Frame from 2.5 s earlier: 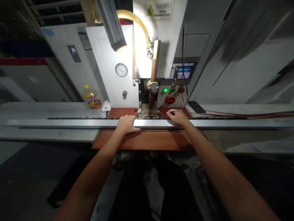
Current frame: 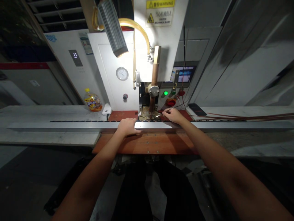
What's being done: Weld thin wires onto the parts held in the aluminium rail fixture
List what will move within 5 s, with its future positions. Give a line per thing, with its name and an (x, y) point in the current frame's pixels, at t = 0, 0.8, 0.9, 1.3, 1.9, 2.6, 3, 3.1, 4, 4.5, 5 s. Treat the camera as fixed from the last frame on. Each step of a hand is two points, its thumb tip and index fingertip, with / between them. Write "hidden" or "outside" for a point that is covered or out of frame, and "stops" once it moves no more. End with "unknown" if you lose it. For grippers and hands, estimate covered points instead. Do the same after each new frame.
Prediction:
left hand: (141, 132)/(135, 124) (141, 132)/(135, 124) (141, 132)/(135, 124) (141, 132)/(135, 124) (138, 131)/(134, 118) (134, 132)/(129, 123) stops

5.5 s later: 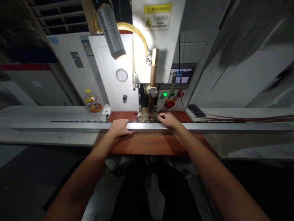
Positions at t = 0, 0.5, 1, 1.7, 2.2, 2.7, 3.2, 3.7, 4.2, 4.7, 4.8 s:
thin red wire: (167, 112) (167, 113) (168, 114) (168, 115) (168, 115) (168, 115) (169, 115) (170, 115) (171, 115) stops
right hand: (158, 117)/(158, 121) (158, 117)/(158, 121) (159, 118)/(158, 121) (159, 119)/(158, 121) (159, 119)/(158, 122) (160, 119)/(158, 121) (160, 119)/(159, 121) (162, 118)/(160, 121) stops

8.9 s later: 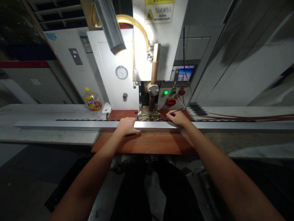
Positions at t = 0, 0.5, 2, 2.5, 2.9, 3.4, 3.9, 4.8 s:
thin red wire: (176, 111) (172, 110) (168, 110) stops
left hand: (140, 131)/(135, 124) (140, 131)/(134, 123) (141, 132)/(136, 122) (138, 130)/(134, 117) (134, 132)/(129, 120) (133, 131)/(129, 123) stops
right hand: (167, 115)/(166, 118) (163, 113)/(163, 117) (158, 116)/(159, 119) stops

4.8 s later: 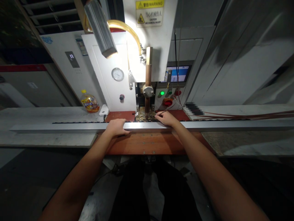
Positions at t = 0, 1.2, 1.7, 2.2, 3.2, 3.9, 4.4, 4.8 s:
thin red wire: (164, 111) (165, 111) (165, 112) (166, 113) (166, 113) (168, 113) (169, 114) (171, 113)
right hand: (155, 116)/(156, 120) (155, 116)/(155, 120) (156, 117)/(155, 120) (156, 117)/(156, 121) (158, 117)/(156, 120) (159, 117)/(158, 120) (161, 117)/(160, 120) (162, 117)/(161, 121)

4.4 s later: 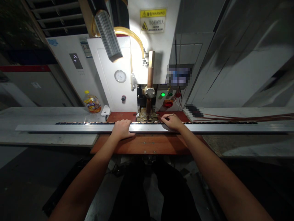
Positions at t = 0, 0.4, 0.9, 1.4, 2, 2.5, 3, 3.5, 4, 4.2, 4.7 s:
thin red wire: (170, 115) (171, 114) (173, 115) (173, 114) (174, 115) (174, 114) (173, 113) (173, 112) (168, 111) (166, 111) (165, 112)
right hand: (162, 118)/(160, 121) (163, 118)/(162, 122) (164, 118)/(162, 121) (164, 118)/(163, 122) (165, 118)/(164, 121) (165, 117)/(164, 120) (164, 116)/(164, 120) (164, 116)/(164, 119) (159, 114)/(159, 118) (158, 115)/(158, 119) (155, 117)/(155, 120)

